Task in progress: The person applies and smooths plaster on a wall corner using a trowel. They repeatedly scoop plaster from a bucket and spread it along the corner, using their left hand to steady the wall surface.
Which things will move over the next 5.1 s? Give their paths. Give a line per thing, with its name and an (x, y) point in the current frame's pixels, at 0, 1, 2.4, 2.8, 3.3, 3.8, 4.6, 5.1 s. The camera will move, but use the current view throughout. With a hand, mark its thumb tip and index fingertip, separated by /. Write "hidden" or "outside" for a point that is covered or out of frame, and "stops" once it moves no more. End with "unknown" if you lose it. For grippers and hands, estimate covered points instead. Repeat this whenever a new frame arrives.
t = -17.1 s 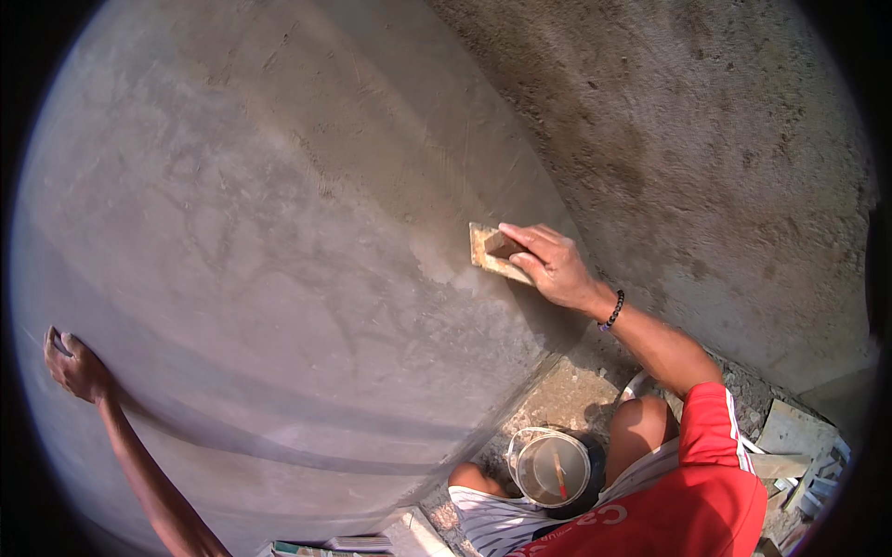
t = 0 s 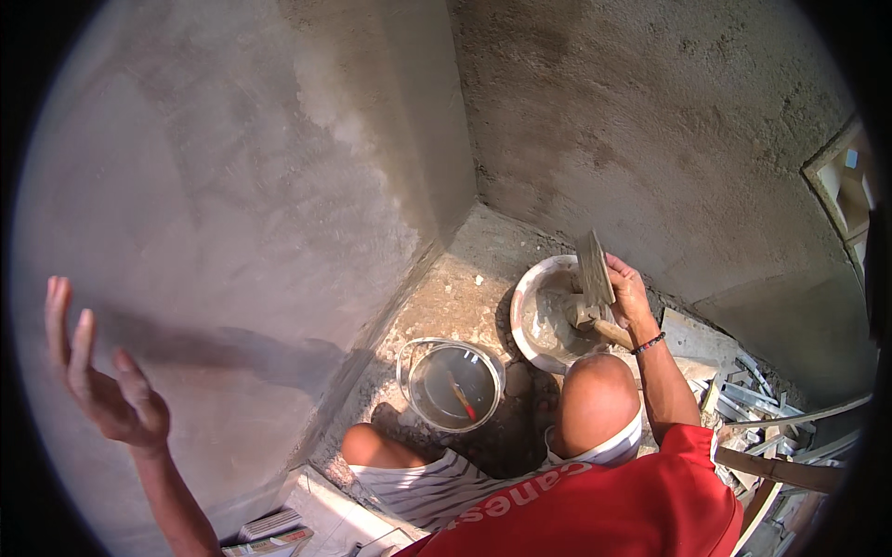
small rectangular plastering trowel: (595, 272) (601, 310) (588, 333) (588, 341) (588, 344) (575, 283) (462, 233) (460, 222)
white plaster bucket: (557, 313) (571, 322) (603, 319) (606, 325) (599, 319) (589, 303) stops
right hand: (597, 265)/(589, 253) (599, 303)/(597, 291) (594, 328)/(589, 318) (590, 335)/(582, 328) (594, 332)/(584, 330) (587, 286)/(569, 267) (468, 233)/(470, 223) (465, 222)/(470, 218)

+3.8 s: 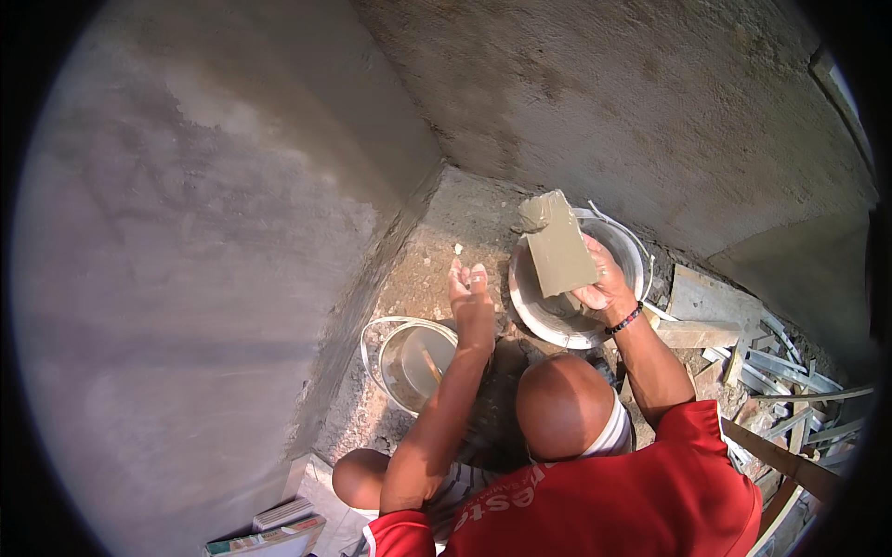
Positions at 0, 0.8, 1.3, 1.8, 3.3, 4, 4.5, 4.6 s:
small rectangular plastering trowel: (557, 244) (449, 202) (446, 190) (427, 167) (443, 166) (382, 67) (466, 183) (469, 185)
left hand: (469, 266)/(454, 259) (114, 283)/(73, 275) (113, 285)/(73, 277) (115, 281)/(74, 274) (119, 275)/(82, 262) (126, 265)/(86, 255) (122, 267)/(86, 257) (121, 272)/(85, 262)
right hand: (571, 246)/(550, 226) (455, 201)/(458, 191) (449, 190)/(458, 185) (429, 166)/(444, 160) (444, 168)/(456, 163) (395, 70)/(408, 55) (471, 181)/(475, 174) (471, 186)/(471, 179)

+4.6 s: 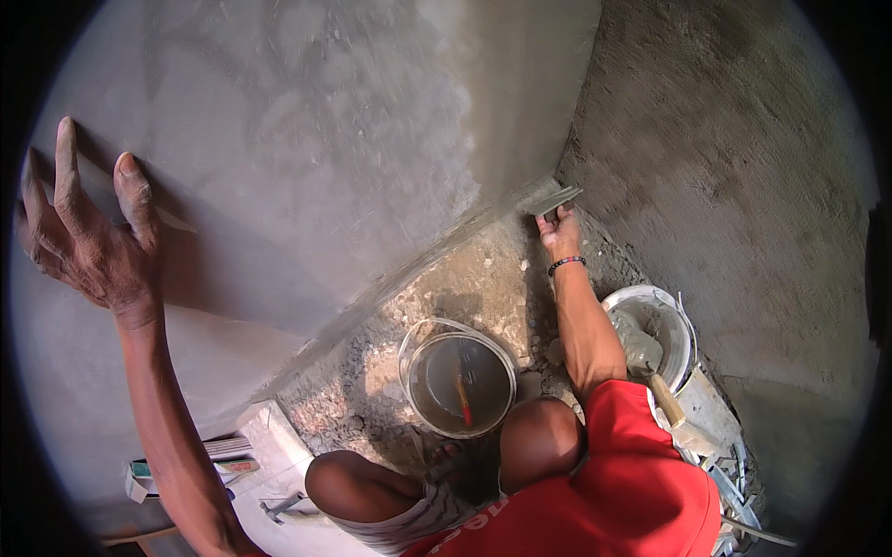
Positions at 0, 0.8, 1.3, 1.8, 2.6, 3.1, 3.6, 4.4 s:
small rectangular plastering trowel: (556, 202) (567, 101) (627, 55) (578, 59) (580, 78) (602, 82) (563, 136) (489, 142)
left hand: (128, 149)/(75, 118) (141, 144)/(90, 105) (139, 145)/(90, 106) (131, 153)/(81, 115) stops
right hand: (558, 204)/(560, 197) (573, 107)/(585, 107) (637, 63)/(637, 40) (585, 73)/(606, 56) (588, 91)/(603, 68) (607, 97)/(623, 74) (569, 144)/(585, 128) (521, 147)/(528, 116)

